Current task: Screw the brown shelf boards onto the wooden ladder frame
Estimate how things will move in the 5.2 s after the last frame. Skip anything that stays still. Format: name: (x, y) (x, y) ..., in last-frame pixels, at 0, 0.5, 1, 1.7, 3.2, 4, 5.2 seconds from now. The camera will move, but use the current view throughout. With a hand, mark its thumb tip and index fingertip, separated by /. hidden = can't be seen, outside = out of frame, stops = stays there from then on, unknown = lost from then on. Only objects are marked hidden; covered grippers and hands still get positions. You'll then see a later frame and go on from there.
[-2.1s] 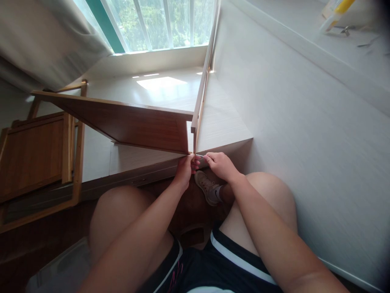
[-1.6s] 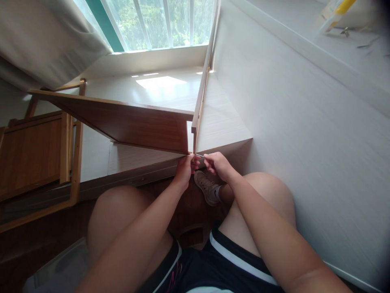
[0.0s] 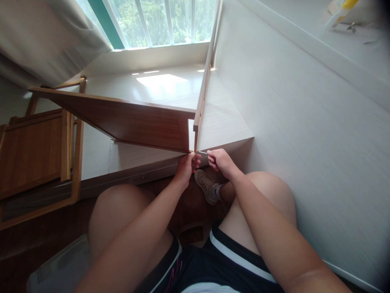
right hand: (206, 152)/(212, 161) (205, 153)/(212, 162) (206, 153)/(208, 161) (204, 153)/(207, 165) (205, 152)/(210, 163) (203, 153)/(205, 165) unknown

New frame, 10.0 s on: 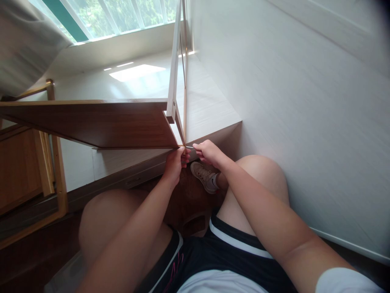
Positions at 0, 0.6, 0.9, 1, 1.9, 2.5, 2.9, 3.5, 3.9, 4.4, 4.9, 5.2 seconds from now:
right hand: (193, 145)/(202, 151) (193, 145)/(203, 152) (192, 146)/(201, 154) (193, 145)/(200, 154) (191, 144)/(200, 154) (191, 144)/(200, 155) (192, 146)/(193, 151) (191, 145)/(195, 154) (190, 146)/(197, 157) (191, 145)/(196, 156) (192, 146)/(195, 152) (192, 145)/(195, 152)

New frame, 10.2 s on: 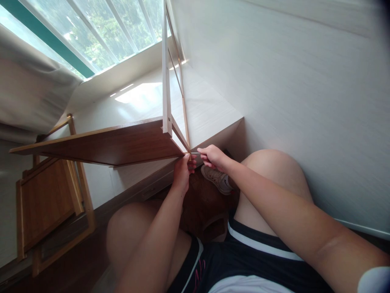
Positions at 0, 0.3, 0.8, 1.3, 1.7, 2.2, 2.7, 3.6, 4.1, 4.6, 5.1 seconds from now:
brown shelf board: (113, 144) (112, 143) (111, 142) (111, 143) (110, 143) (115, 145) (118, 148) (117, 151) (115, 150) stops
right hand: (197, 149)/(206, 157) (196, 148)/(206, 157) (195, 149)/(202, 159) (197, 153)/(200, 159) (195, 152)/(200, 162) (199, 150)/(202, 163) (201, 154)/(201, 160) (202, 155)/(201, 159) (202, 156)/(200, 161) (200, 156)/(198, 156) (198, 158)/(198, 161)

